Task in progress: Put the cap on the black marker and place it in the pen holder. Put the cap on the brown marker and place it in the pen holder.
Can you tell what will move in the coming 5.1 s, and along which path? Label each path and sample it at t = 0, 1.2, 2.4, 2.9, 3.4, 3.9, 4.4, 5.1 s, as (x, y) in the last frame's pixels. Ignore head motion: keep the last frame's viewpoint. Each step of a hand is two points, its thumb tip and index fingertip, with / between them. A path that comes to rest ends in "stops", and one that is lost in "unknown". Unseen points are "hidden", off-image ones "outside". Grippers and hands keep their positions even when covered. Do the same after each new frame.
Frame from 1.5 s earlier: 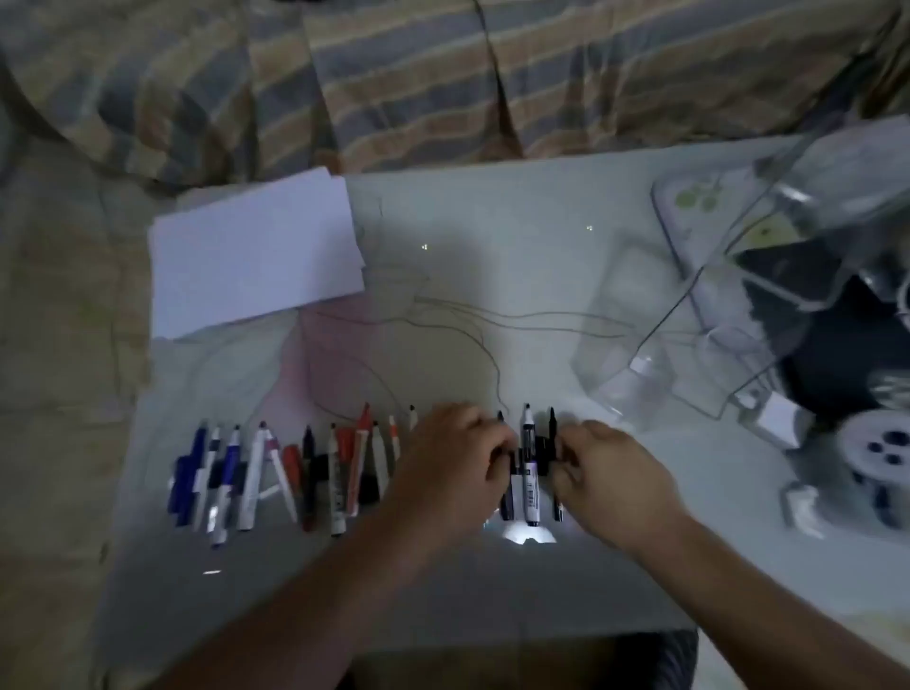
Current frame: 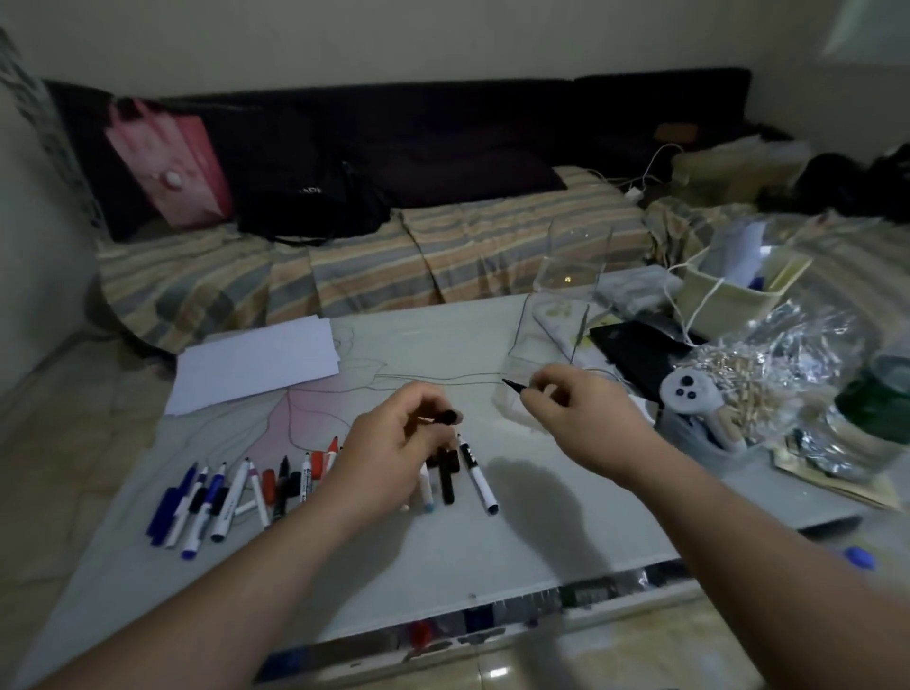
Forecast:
slim black marker: (523, 388) (421, 390) (488, 362) stops
slim black marker cap: (445, 417) (423, 398) (520, 353) stops
dark brown and white marker: (478, 477) (478, 477) (480, 480) (499, 422) (468, 395) (453, 397) (514, 322) (504, 369)
dark brown marker cap: (454, 461) (454, 461) (456, 455) (432, 434) (422, 397) (429, 398) (501, 311) (512, 350)
left hand: (443, 423)/(453, 415) (417, 401)/(440, 384) (456, 460)/(456, 446) (437, 443)/(449, 430) (414, 398)/(424, 394) (428, 399)/(439, 392) (459, 386)/(453, 364) (415, 428)/(437, 424)
right hand: (526, 392)/(530, 403) (451, 400)/(437, 392) (477, 459)/(483, 447) (509, 437)/(502, 431) (460, 395)/(466, 411) (439, 400)/(447, 398) (519, 328)/(513, 316) (539, 356)/(541, 329)

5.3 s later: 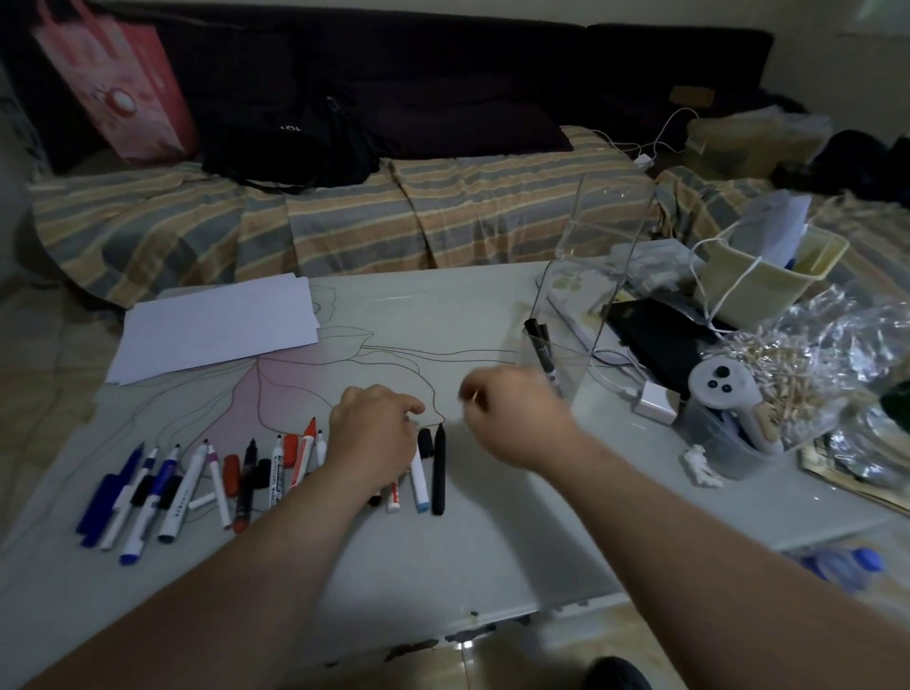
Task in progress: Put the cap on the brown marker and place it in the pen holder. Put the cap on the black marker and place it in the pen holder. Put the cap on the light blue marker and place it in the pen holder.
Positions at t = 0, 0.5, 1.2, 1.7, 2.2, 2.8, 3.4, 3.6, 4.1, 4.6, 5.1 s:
thick black marker: (439, 471) (477, 458) (505, 382) (487, 389) (484, 387) (585, 291) (554, 356) stops
thick black marker cap: (425, 442) (430, 445) (432, 389) (441, 390) (453, 384) (553, 268) (542, 322) stops
white marker with light blue end: (419, 481) (419, 481) (419, 481) (419, 481) (419, 481) (419, 481) (419, 481) (419, 481) (453, 436) (471, 401) (466, 407)
white marker cap: hidden hidden hidden hidden hidden hidden hidden (404, 460) (405, 464) (422, 424) (418, 411)
left hand: (405, 410)/(423, 401) (411, 446)/(447, 420) (430, 402)/(437, 386) (440, 391)/(454, 379) (449, 382)/(454, 384) (489, 367)/(481, 349) (460, 428)/(476, 428) (392, 419)/(424, 414) (398, 472)/(428, 439) (427, 426)/(423, 424) (427, 417)/(426, 411)
right hand: (476, 399)/(462, 393) (472, 462)/(474, 466) (500, 378)/(496, 391) (473, 387)/(475, 383) (470, 389)/(468, 387) (564, 297)/(561, 287) (564, 357)/(566, 342) (529, 351)/(517, 334) (464, 456)/(462, 446) (484, 408)/(486, 408) (469, 403)/(479, 403)

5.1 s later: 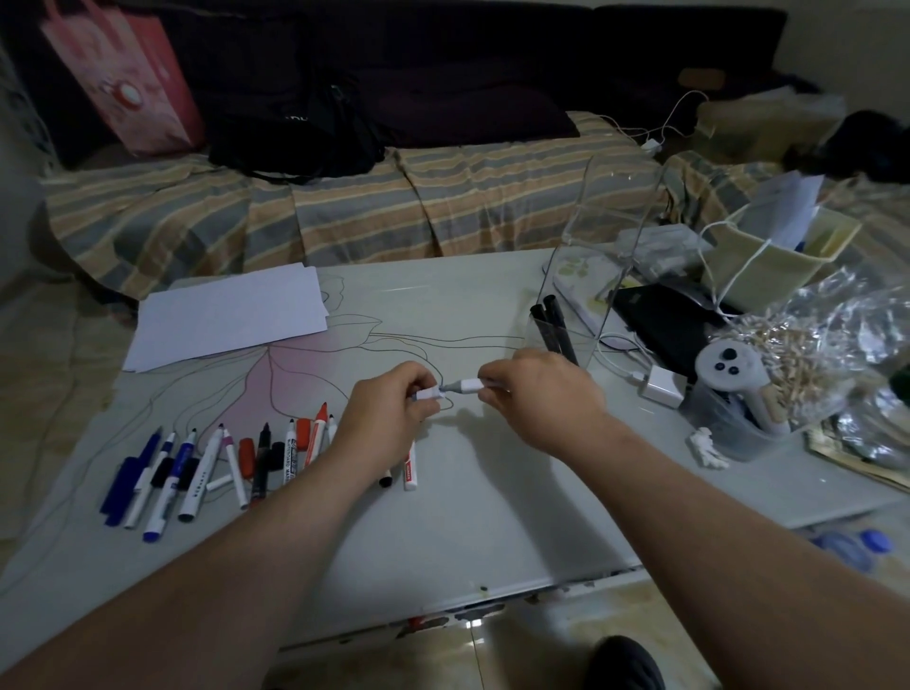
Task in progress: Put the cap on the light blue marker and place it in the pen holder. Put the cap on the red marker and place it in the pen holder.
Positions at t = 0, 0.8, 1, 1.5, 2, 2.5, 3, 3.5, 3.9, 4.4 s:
white marker with light blue end: (476, 384) (474, 394) (554, 280) (576, 330) (575, 339) (574, 346) stops
white marker cap: (428, 393) (490, 437) (526, 330) hidden hidden hidden hidden hidden hidden hidden
white marker with red tip: (409, 467) (409, 467) (409, 467) (409, 467) (409, 467) (410, 426) (477, 415) (505, 387) (479, 388) (463, 390)
red marker cap: hidden hidden (388, 432) (388, 432) (388, 432) (388, 432) (414, 429) (417, 402) (422, 395) (443, 388)
left hand: (437, 399)/(435, 393) (466, 361)/(460, 372) (496, 350)/(501, 331) (507, 411)/(519, 397) (382, 401)/(420, 378) (385, 420)/(395, 410) (393, 443)/(418, 432) (415, 418)/(429, 399) (422, 407)/(434, 386) (440, 387)/(449, 386)
right hand: (478, 385)/(487, 385) (460, 394)/(459, 393) (542, 287)/(539, 285) (586, 308)/(578, 299) (521, 349)/(502, 339) (411, 459)/(416, 450) (483, 443)/(488, 427) (508, 389)/(512, 399) (473, 387)/(480, 382) (451, 391)/(467, 396)

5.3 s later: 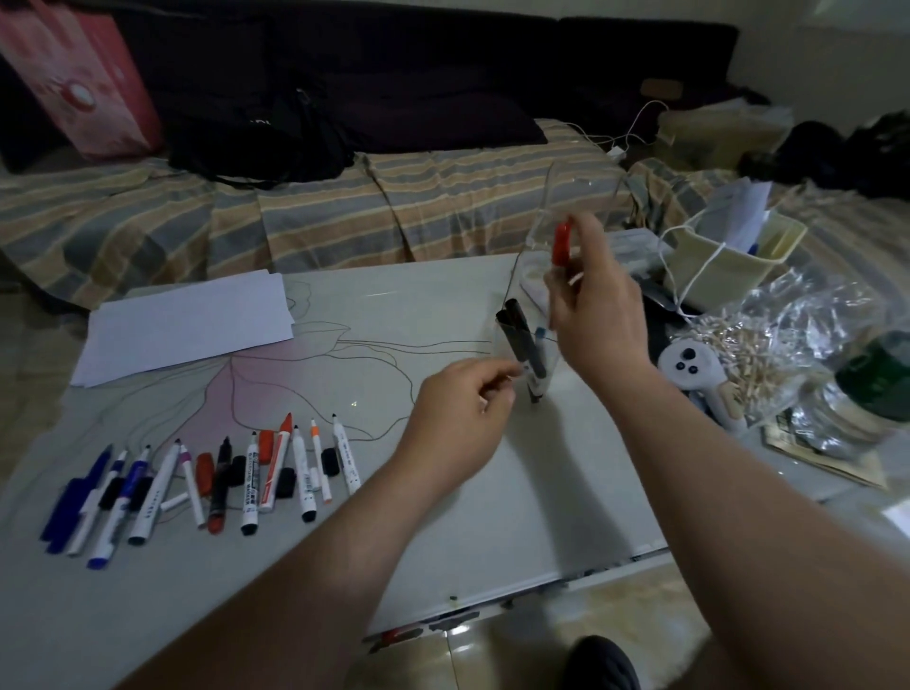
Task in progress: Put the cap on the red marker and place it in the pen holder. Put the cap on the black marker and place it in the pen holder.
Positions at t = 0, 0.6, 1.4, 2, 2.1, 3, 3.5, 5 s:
white marker with red tip: (560, 277) (536, 369) (536, 369) (536, 369) (536, 369) (536, 369) (536, 369) hidden
red marker cap: (562, 242) (529, 342) stops
white marker with black tip: (347, 457) (347, 457) (377, 431) (442, 397) (433, 397) (417, 397) (409, 403) (540, 368)
black marker cap: (330, 462) (330, 462) (324, 464) (361, 399) (364, 404) (367, 411) (381, 407) (542, 339)
left hand: (507, 384)/(522, 368) (441, 401)/(460, 398) (338, 481)/(352, 447) (359, 407)/(379, 390) (368, 418)/(384, 398) (370, 420)/(386, 403) (384, 414)/(400, 402) (471, 421)/(484, 408)
right hand: (555, 272)/(564, 221) (553, 328)/(537, 298) (403, 457)/(403, 431) (459, 412)/(448, 398) (442, 391)/(446, 412) (424, 388)/(431, 392) (406, 397)/(418, 396) (564, 347)/(523, 327)

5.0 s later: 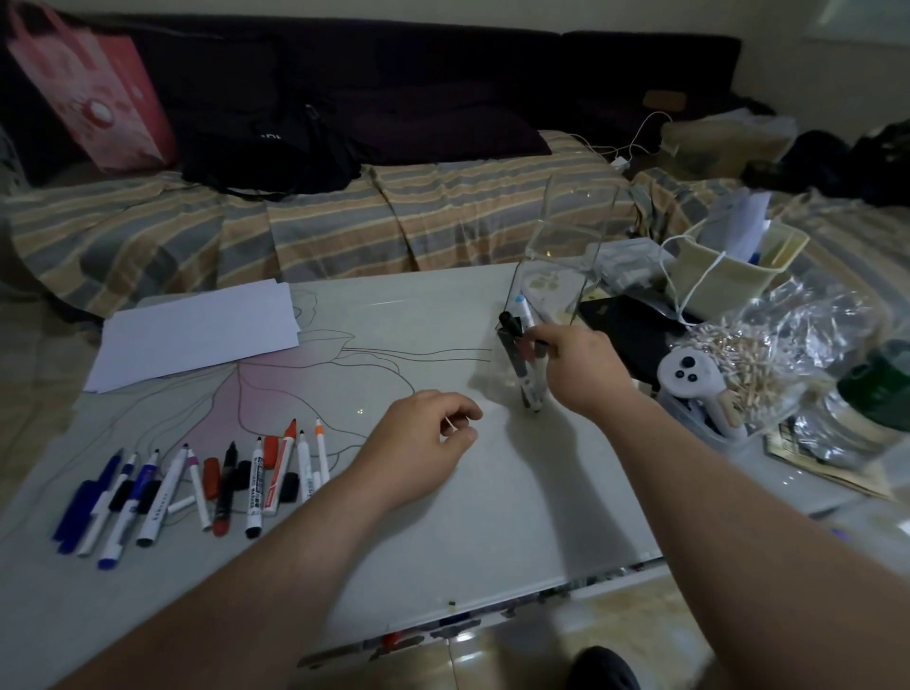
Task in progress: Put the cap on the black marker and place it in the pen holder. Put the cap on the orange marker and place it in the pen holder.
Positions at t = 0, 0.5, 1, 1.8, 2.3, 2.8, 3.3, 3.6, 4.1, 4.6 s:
thin white and orange marker: (323, 452) (323, 452) (322, 439) (429, 439) (442, 434) (411, 436) (402, 417) (421, 414) (546, 320) (545, 364)
small white marker cap: (317, 481) (317, 481) (303, 471) (383, 472) (387, 453) (393, 438) (382, 418) (403, 415) hidden hidden
left hand: (469, 428)/(483, 414) (288, 426)/(333, 406) (323, 485)/(324, 455) (387, 480)/(394, 461) (387, 462)/(398, 455) (380, 454)/(390, 445) (383, 414)/(391, 416) (402, 408)/(406, 410) (497, 386)/(497, 360) (489, 434)/(502, 417)
right hand: (562, 355)/(522, 335) (418, 406)/(396, 393) (341, 474)/(330, 463) (452, 459)/(451, 442) (453, 446)/(453, 457) (406, 427)/(429, 445) (398, 416)/(413, 420) (411, 413)/(426, 416) (524, 311)/(527, 313) (558, 341)/(541, 333)

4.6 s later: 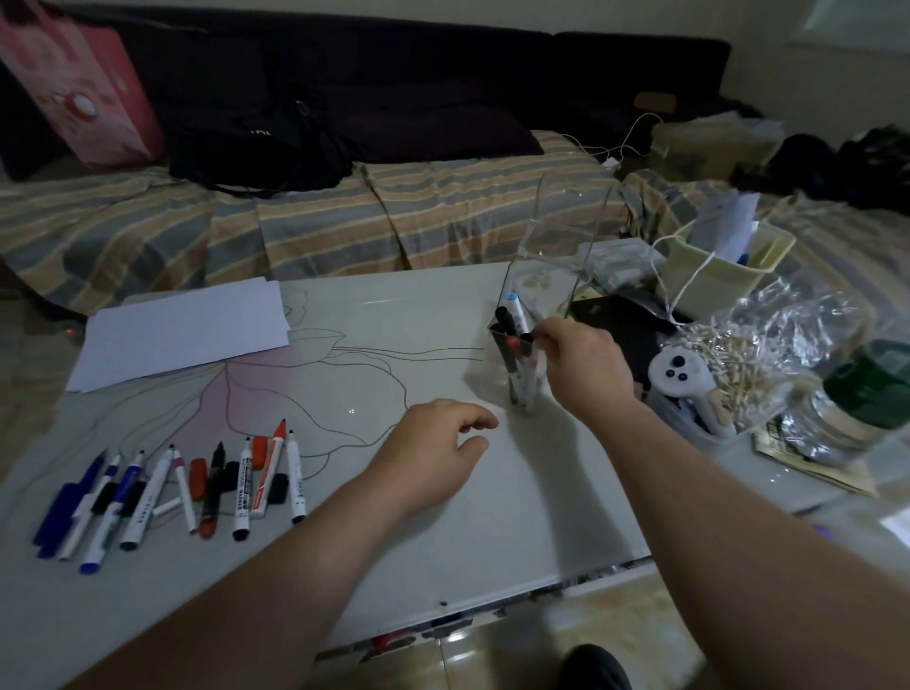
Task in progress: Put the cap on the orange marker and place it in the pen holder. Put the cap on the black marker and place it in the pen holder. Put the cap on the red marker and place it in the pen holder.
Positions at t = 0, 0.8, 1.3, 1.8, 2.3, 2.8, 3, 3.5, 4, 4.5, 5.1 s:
thin white and orange marker: (537, 363) (534, 381) stops
white marker with black tip: (296, 477) (256, 471) (327, 472) (396, 471) (405, 433) (374, 456) (369, 453) (370, 438) (478, 344) (532, 346) hidden
black marker cap: (279, 488) (279, 488) (287, 481) (354, 441) (357, 443) (362, 442) (362, 440) (373, 421) (461, 316) (535, 312) (523, 341)
left hand: (482, 434)/(495, 416) (235, 451)/(265, 444) (285, 506)/(285, 481) (359, 457)/(363, 431) (365, 458)/(376, 435) (371, 456)/(383, 429) (373, 449)/(389, 422) (385, 428)/(394, 415) (460, 368)/(459, 350) (491, 411)/(507, 397) (322, 408)/(335, 403)
right hand: (550, 340)/(533, 332) (289, 508)/(269, 491) (364, 490)/(373, 488) (423, 472)/(426, 442) (439, 446)/(426, 426) (402, 441)/(407, 440) (393, 439)/(408, 437) (383, 427)/(401, 422) (476, 332)/(472, 319) (542, 332)/(537, 308) (409, 385)/(391, 376)

